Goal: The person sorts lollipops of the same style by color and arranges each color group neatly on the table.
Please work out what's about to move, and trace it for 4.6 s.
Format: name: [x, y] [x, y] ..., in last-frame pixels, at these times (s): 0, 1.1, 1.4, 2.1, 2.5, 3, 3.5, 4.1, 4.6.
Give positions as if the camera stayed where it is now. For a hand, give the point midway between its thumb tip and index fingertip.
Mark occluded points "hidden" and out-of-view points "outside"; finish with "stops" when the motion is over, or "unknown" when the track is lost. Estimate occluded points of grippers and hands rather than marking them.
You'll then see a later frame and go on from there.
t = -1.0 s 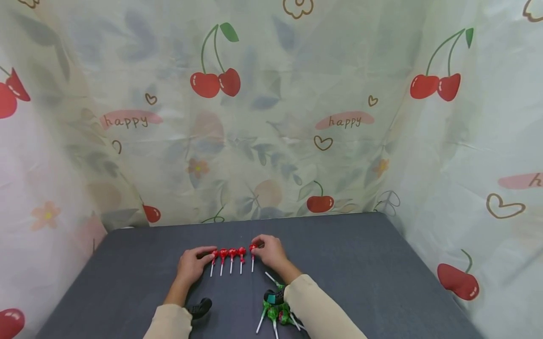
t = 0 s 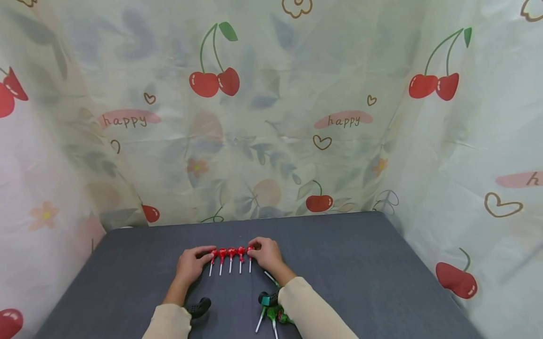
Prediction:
right hand: [249, 246] [250, 245] [251, 244] [258, 238] [265, 244] [275, 264] [279, 284] stops

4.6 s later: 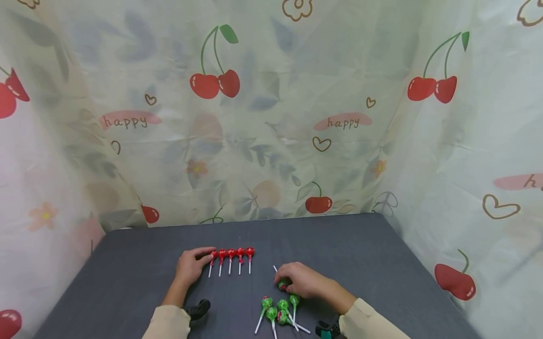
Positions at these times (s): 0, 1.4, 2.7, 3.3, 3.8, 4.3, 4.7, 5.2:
green lollipop: [283, 282] [276, 257] [269, 248] [269, 255] [271, 255] [267, 255] [267, 255] [273, 253]
right hand: [280, 282] [272, 254] [268, 240] [268, 249] [269, 248] [269, 248] [266, 248] [271, 247]

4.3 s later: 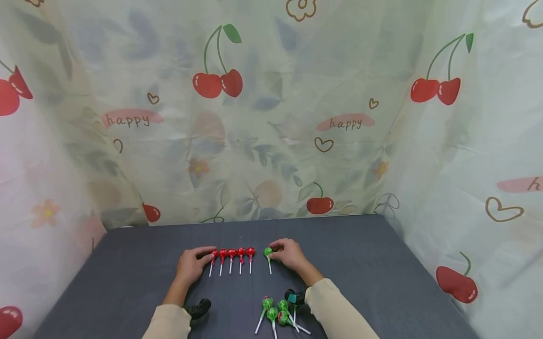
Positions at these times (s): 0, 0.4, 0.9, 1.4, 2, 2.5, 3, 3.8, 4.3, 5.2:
green lollipop: [266, 305] [266, 305] [266, 305] [266, 305] [266, 305] [266, 305] [266, 305] [265, 308] [267, 296] [276, 268]
right hand: [269, 248] [267, 248] [272, 247] [274, 247] [275, 246] [275, 248] [264, 268] [260, 292] [262, 295] [272, 263]

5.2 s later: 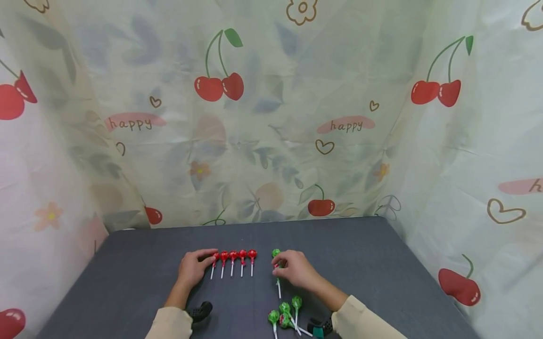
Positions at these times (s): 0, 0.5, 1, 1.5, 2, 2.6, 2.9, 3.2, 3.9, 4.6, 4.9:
green lollipop: [277, 270] [287, 262] [288, 257] stops
right hand: [273, 265] [284, 256] [285, 251] [283, 249] [282, 249] [283, 250] [284, 248] [288, 250] [291, 278] [290, 295] [291, 298]

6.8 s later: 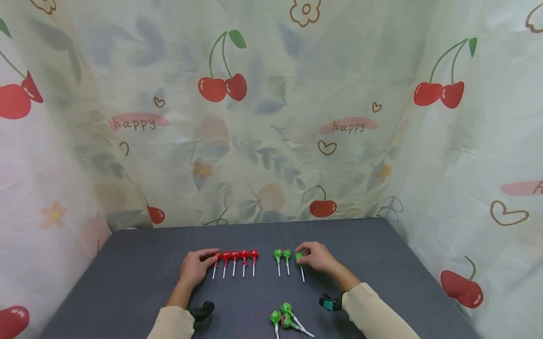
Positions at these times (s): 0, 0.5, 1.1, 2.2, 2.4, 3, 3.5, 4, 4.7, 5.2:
right hand: [295, 254] [293, 251] [291, 251] [292, 248] [293, 246] [292, 246] [287, 268] [281, 297] [283, 305] [287, 308]

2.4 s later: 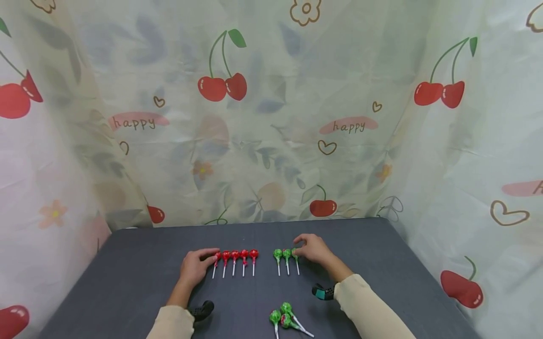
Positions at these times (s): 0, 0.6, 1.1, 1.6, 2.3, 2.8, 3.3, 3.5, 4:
green lollipop: [287, 309] [287, 309] [287, 309] [287, 309] [287, 310] [290, 313] [291, 304] [291, 296] [299, 271]
right hand: [292, 246] [291, 246] [286, 268] [281, 297] [283, 305] [287, 308] [288, 299] [288, 290] [296, 266]

